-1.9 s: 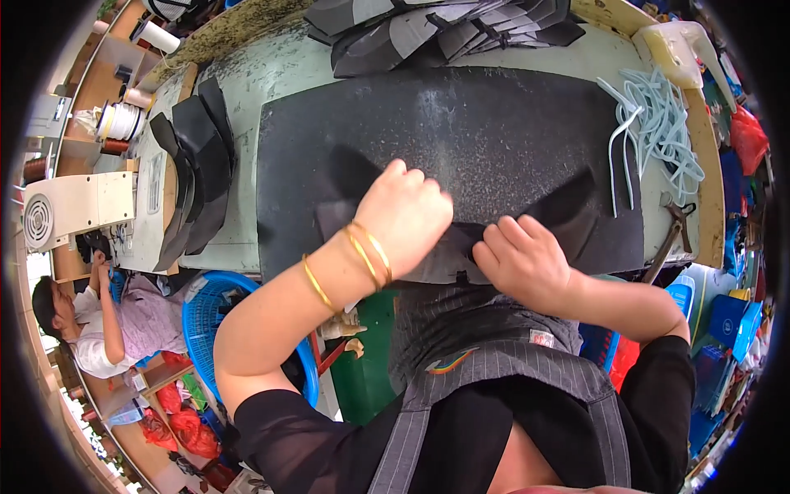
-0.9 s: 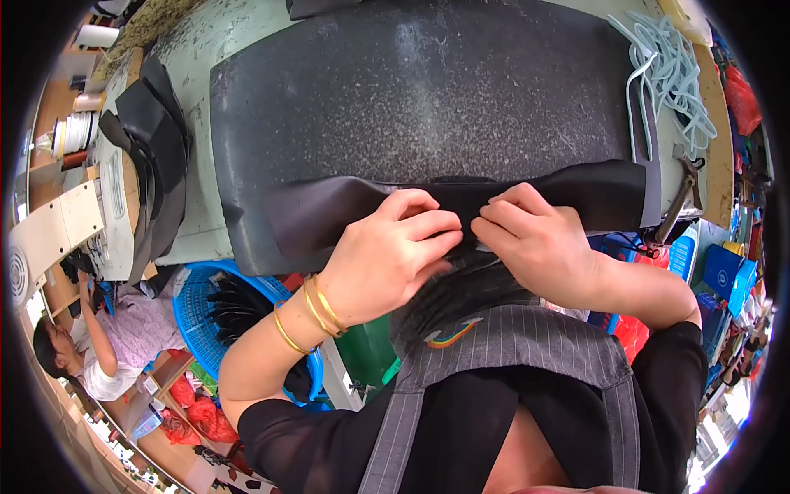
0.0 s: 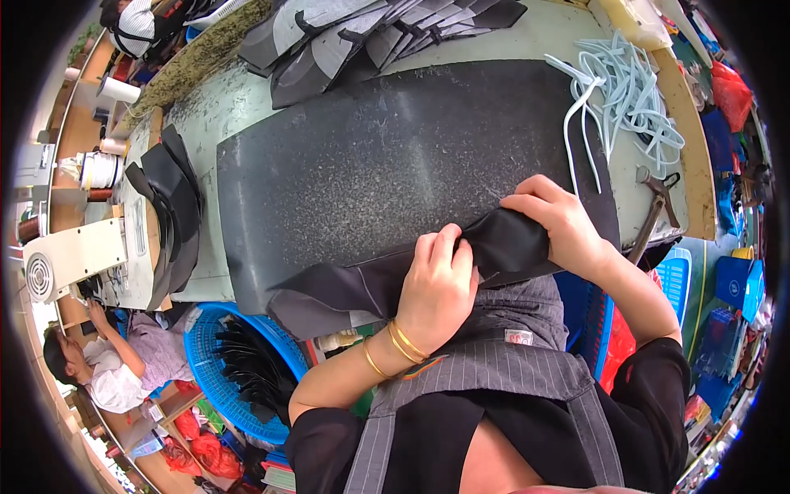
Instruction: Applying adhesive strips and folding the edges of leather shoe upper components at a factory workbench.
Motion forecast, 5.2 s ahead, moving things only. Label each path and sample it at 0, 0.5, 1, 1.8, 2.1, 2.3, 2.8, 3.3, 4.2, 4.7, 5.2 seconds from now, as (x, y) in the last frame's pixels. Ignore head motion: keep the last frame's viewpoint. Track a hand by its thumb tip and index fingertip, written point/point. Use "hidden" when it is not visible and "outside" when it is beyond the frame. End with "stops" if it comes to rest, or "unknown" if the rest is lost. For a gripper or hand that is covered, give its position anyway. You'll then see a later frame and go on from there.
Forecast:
black leather shoe upper: (401, 272) (382, 281) (409, 273) (412, 272) (414, 263) (412, 245) (427, 241) (417, 262) stops
left hand: (465, 269)/(463, 245) (462, 227)/(446, 230) (474, 269)/(481, 237) (473, 278)/(487, 243) (432, 310)/(442, 284) (400, 320)/(405, 293) (367, 303)/(346, 280) (314, 275)/(305, 249) (310, 282)/(312, 259) (316, 310)/(319, 281) (404, 326)/(402, 289)
right hand: (532, 230)/(508, 197) (497, 230)/(507, 215) (525, 202)/(511, 212) (498, 269)/(485, 226) (476, 311)/(452, 264) (405, 346)/(390, 272) (386, 269)/(383, 259) (388, 308)/(373, 291) (367, 304)/(335, 269) (359, 309)/(326, 263) (443, 297)/(434, 272)

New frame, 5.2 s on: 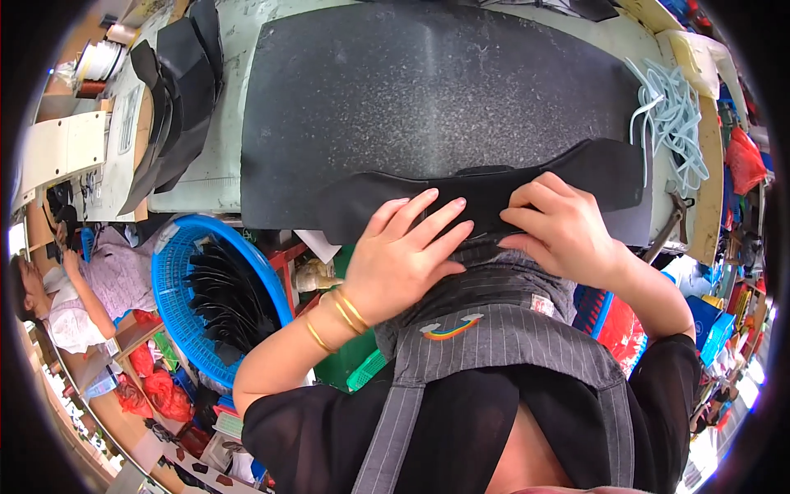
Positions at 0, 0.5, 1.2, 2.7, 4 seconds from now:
black leather shoe upper: (481, 198) (483, 196) (480, 189) (170, 80) hidden
light blue adhesive strip: (632, 123) (632, 123) (632, 123) (632, 123) (591, 218)
left hand: (451, 269)/(464, 226) (470, 237)/(472, 226) (475, 234)/(479, 219) (195, 130)/(201, 106) (518, 258)/(523, 222)
right hand: (509, 243)/(508, 213) (511, 241)/(503, 226) (507, 248)/(512, 236) (556, 140)/(575, 103) (549, 204)/(552, 190)

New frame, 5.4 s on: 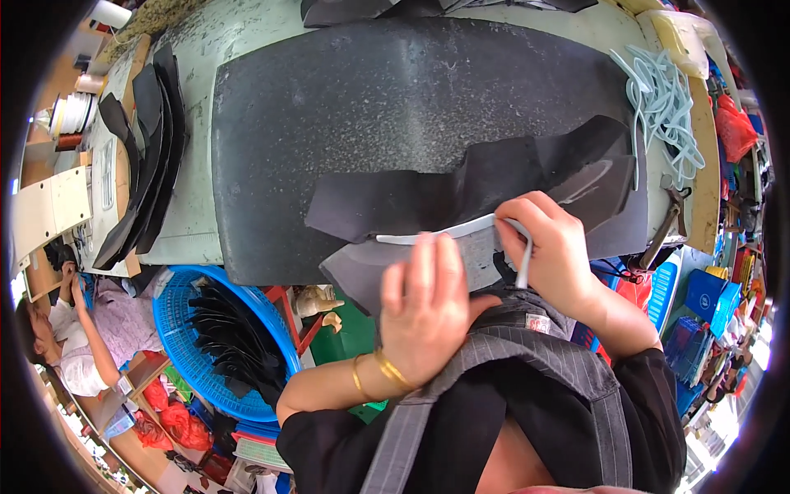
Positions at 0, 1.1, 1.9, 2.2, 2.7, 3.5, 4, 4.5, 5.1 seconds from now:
black leather shoe upper: (469, 210) (466, 212) (495, 225) (493, 233) (484, 235) (478, 239) (483, 250) (475, 250) (495, 250)
light blue adhesive strip: (484, 222) (501, 218) hidden hidden hidden hidden hidden hidden hidden
left hand: (494, 298)/(455, 242) (527, 277)/(525, 225) (437, 204)/(447, 189) (443, 245)/(454, 220) (460, 280)/(465, 253) (520, 283)/(523, 251) (568, 242)/(550, 214) (551, 199)/(541, 192) (554, 255)/(564, 218)
right hand: (503, 226)/(501, 217) (556, 190)/(564, 182) (515, 247)/(519, 239) (529, 252)/(517, 210) (516, 276)/(503, 249) (587, 233)/(592, 203) (570, 198)/(571, 182) (549, 244)/(557, 213) (576, 187)/(592, 176)

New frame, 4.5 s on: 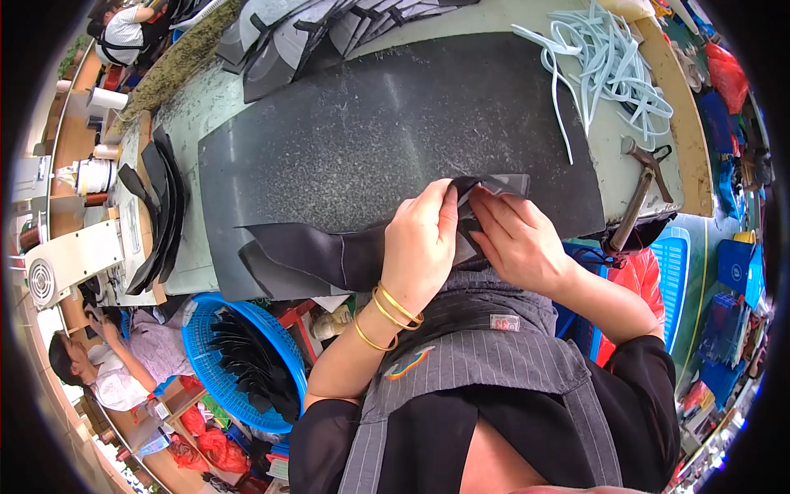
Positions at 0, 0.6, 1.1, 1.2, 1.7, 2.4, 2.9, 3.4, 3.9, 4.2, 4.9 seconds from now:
black leather shoe upper: (368, 256) (401, 254) (405, 247) (394, 251) (396, 230) (393, 248) (383, 253) (382, 250) (155, 243) (153, 220) hidden
light blue adhesive strip: (554, 99) (554, 99) (554, 99) (554, 99) (554, 99) (554, 99) (554, 99) (554, 99) (554, 99) (555, 84) (546, 131)
light blue adhesive strip: hidden hidden hidden hidden hidden hidden hidden hidden hidden (537, 34) (519, 96)
left hand: (451, 197)/(447, 192) (483, 251)/(485, 212) (431, 290)/(444, 254) (411, 296)/(423, 263) (302, 273)/(303, 238) (299, 251)/(303, 232) (290, 255)/(293, 238) (368, 307)/(364, 263) (207, 215)/(203, 191) (190, 161)/(178, 147) (215, 42)/(195, 29)
right hand: (474, 240)/(472, 208) (493, 177)/(509, 161) (480, 268)/(472, 226) (461, 273)/(455, 224) (371, 291)/(355, 250) (370, 284)/(329, 241) (346, 294)/(312, 241) (406, 287)/(387, 271) (433, 195)/(416, 165) (547, 135)/(565, 135) (558, 156)/(514, 120)

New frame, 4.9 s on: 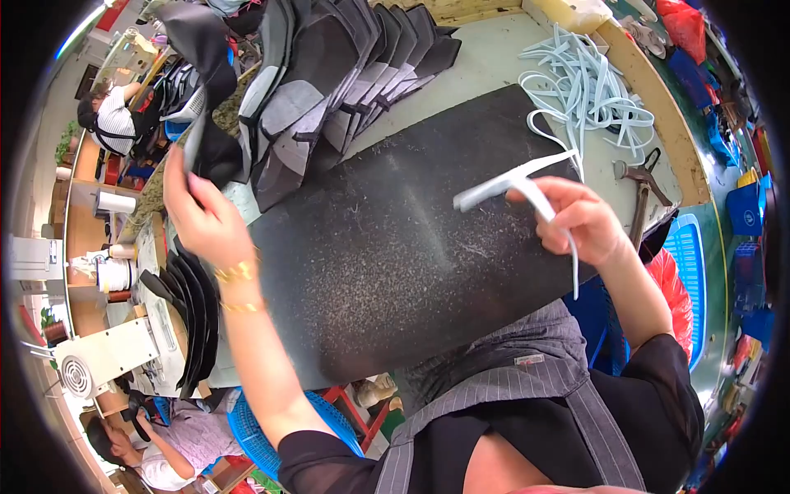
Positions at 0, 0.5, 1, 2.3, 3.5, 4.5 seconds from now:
black leather shoe upper: (210, 99) (460, 269) (426, 285) (427, 314) (412, 319) (426, 296)
light blue adhesive strip: (543, 204) (595, 156) (726, 332) (413, 343) (418, 323) hidden
light blue adhesive strip: (512, 175) (496, 136) (491, 123) (485, 120) stops
left hand: (213, 171)/(189, 159) (488, 272)/(453, 211) (462, 148)/(441, 146) (429, 382)/(384, 351) (501, 354)/(470, 302) (392, 306)/(392, 245)
right hand: (558, 224)/(511, 194) (604, 170)/(515, 113) (679, 356)/(698, 322) (432, 340)/(421, 338) (492, 274)/(499, 264) (454, 304)/(443, 284)

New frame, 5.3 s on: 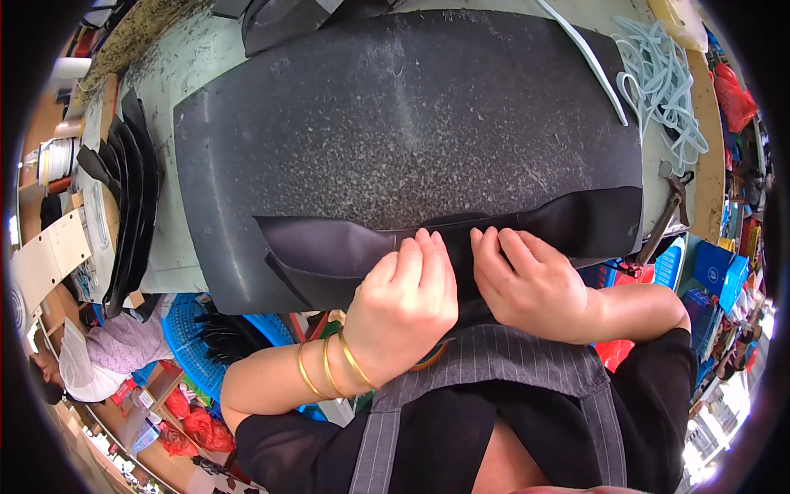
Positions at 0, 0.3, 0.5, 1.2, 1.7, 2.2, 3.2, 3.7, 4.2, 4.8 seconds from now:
black leather shoe upper: (459, 253) (463, 243) (466, 237) (432, 258) (430, 263) (431, 257) (456, 259) (485, 229) (487, 232) (483, 240)
left hand: (424, 274)/(432, 241) (439, 284)/(445, 264) (445, 280)/(448, 268) (508, 266)/(519, 241) (543, 226)/(523, 217) (539, 206)/(525, 209) (534, 271)/(553, 233) (408, 304)/(425, 273) (350, 247)/(349, 223) (329, 245)/(340, 223)
right hand: (501, 270)/(483, 238) (499, 288)/(481, 267) (498, 292)/(478, 273) (594, 211)/(598, 168) (557, 201)/(576, 190) (534, 258)/(550, 215) (559, 234)/(569, 205) (436, 333)/(435, 262) (422, 277)/(411, 251) (412, 282)/(366, 231)

